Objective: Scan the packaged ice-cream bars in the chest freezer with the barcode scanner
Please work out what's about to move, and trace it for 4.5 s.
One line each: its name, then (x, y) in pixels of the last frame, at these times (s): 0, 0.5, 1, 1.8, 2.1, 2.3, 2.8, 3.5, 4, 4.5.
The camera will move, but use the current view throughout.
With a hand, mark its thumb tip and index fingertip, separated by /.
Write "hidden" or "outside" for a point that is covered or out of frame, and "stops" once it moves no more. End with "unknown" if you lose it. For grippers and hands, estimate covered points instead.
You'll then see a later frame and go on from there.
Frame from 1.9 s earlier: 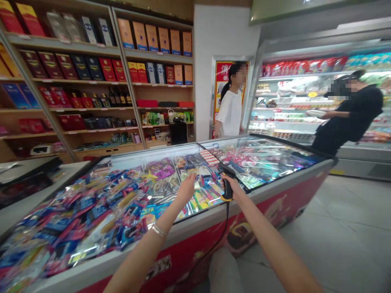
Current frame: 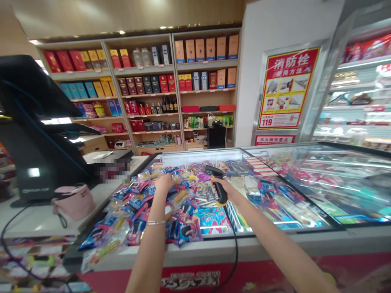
black and yellow barcode scanner: (218, 183) (207, 187) (206, 190) (206, 190) (206, 191) (212, 186) (275, 189) (303, 205) stops
clear packet with yellow bar: (164, 176) (172, 173) (174, 173) (178, 173) (177, 173) (176, 172) (219, 170) (263, 187) stops
left hand: (177, 183)/(171, 181) (174, 170)/(172, 169) (176, 169)/(173, 164) (181, 169)/(176, 161) (181, 169)/(175, 161) (180, 169)/(175, 161) (224, 171)/(217, 161) (265, 188)/(260, 180) (264, 192)/(265, 187) (264, 194)/(266, 191)
right hand: (212, 179)/(214, 182) (207, 181)/(204, 187) (206, 187)/(199, 188) (206, 189)/(200, 189) (206, 189)/(200, 188) (214, 183)/(208, 184) (270, 183)/(269, 184) (296, 193)/(295, 196) stops

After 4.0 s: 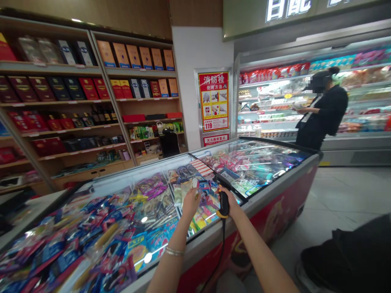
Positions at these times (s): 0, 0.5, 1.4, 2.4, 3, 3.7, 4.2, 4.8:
black and yellow barcode scanner: (224, 196) (223, 196) (184, 200) (139, 222) stops
clear packet with yellow bar: (195, 189) (195, 189) hidden (193, 202) stops
blue and pink snack packet: hidden hidden hidden (79, 220) (79, 218) (70, 227) (85, 222) (88, 223)
left hand: (199, 194)/(200, 188) (199, 196)/(202, 191) (116, 207)/(120, 201) (97, 223)/(94, 216) (89, 208)/(91, 212) (56, 216)/(81, 214) (78, 210)/(94, 211) (83, 209)/(99, 211)
right hand: (219, 187)/(219, 189) (219, 187)/(219, 190) (178, 196)/(179, 198) (135, 216)/(132, 223) (136, 213)/(134, 216) (137, 214)/(133, 218) (133, 214)/(133, 219) (132, 215)/(130, 221)

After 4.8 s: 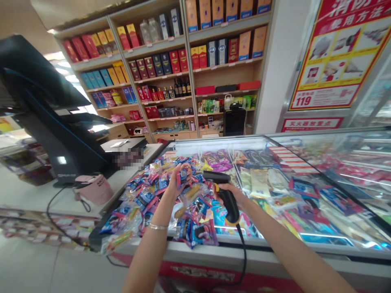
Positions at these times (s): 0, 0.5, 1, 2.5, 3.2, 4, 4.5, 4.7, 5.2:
black and yellow barcode scanner: (226, 195) (226, 196) (226, 196) (224, 199) (225, 198) (255, 204) (374, 234) (382, 225) (381, 228)
blue and pink snack packet: (183, 175) (183, 176) (184, 177) (183, 178) (186, 179) (194, 176) (252, 181) (272, 183) (285, 188)
left hand: (181, 162)/(190, 169) (182, 164)/(190, 168) (184, 165)/(191, 169) (185, 165)/(194, 169) (187, 166)/(196, 171) (196, 161)/(202, 167) unknown
right hand: (219, 186)/(215, 190) (218, 186)/(217, 193) (218, 188)/(216, 193) (216, 191)/(215, 195) (217, 192)/(216, 195) (248, 192)/(242, 197) (358, 212)/(352, 217) (369, 209)/(360, 213) (370, 208)/(362, 212)

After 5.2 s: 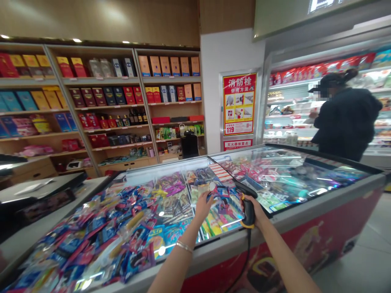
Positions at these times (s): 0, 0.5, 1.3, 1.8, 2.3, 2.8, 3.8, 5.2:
black and yellow barcode scanner: (248, 205) (247, 205) (176, 209) (156, 211) (158, 211) (158, 210) (155, 210) (233, 202)
blue and pink snack packet: hidden hidden hidden (121, 211) (127, 203) (128, 198) (122, 196) (188, 187)
left hand: (212, 195)/(212, 192) (213, 195)/(213, 193) (133, 197)/(145, 201) (130, 212)/(129, 217) (131, 210)/(131, 201) (137, 202)/(132, 192) (122, 195)/(123, 189) (194, 193)/(188, 184)
right hand: (243, 195)/(242, 198) (242, 195)/(241, 199) (171, 202)/(170, 205) (152, 205)/(150, 212) (152, 205)/(151, 210) (156, 201)/(150, 207) (154, 201)/(145, 209) (229, 193)/(225, 193)

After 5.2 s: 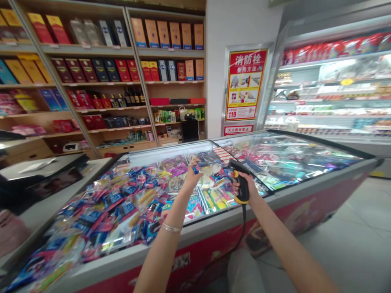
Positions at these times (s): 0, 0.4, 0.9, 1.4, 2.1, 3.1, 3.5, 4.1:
black and yellow barcode scanner: (242, 181) (263, 179) (257, 176) (254, 177) (202, 174) (176, 183) (172, 186) (172, 186)
blue and pink snack packet: (196, 168) (222, 172) (226, 173) (223, 171) hidden hidden hidden hidden
left hand: (202, 173)/(196, 165) (228, 176)/(223, 167) (231, 175)/(226, 165) (229, 176)/(223, 166) (149, 174)/(147, 172) (140, 186)/(141, 175) (136, 187)/(140, 173) (136, 186)/(141, 173)
right hand: (238, 173)/(234, 173) (259, 173)/(255, 172) (254, 168)/(249, 169) (250, 170)/(250, 172) (197, 171)/(197, 171) (167, 181)/(168, 181) (161, 187)/(166, 189) (162, 188)/(165, 188)

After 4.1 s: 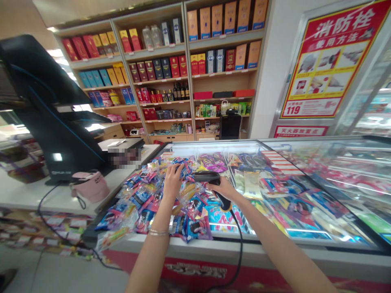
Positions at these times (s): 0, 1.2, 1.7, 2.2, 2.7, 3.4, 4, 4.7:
black and yellow barcode scanner: (216, 187) (340, 223) (340, 223) (278, 201) (212, 190) (210, 181) (210, 184) (248, 178)
blue and pink snack packet: (179, 171) (266, 189) hidden hidden hidden hidden hidden hidden
blue and pink snack packet: hidden hidden hidden hidden (165, 196) (182, 168) (181, 168) (190, 157)
left hand: (179, 176)/(184, 164) (270, 204)/(277, 191) (283, 212)/(280, 196) (195, 177)/(193, 165) (174, 196)/(164, 194) (182, 173)/(181, 162) (180, 173)/(180, 161) (189, 164)/(190, 152)
right hand: (205, 186)/(208, 187) (328, 207)/(332, 212) (325, 209)/(328, 210) (267, 191)/(268, 191) (203, 183)/(205, 186) (209, 177)/(206, 178) (210, 182)/(204, 177) (251, 175)/(245, 174)

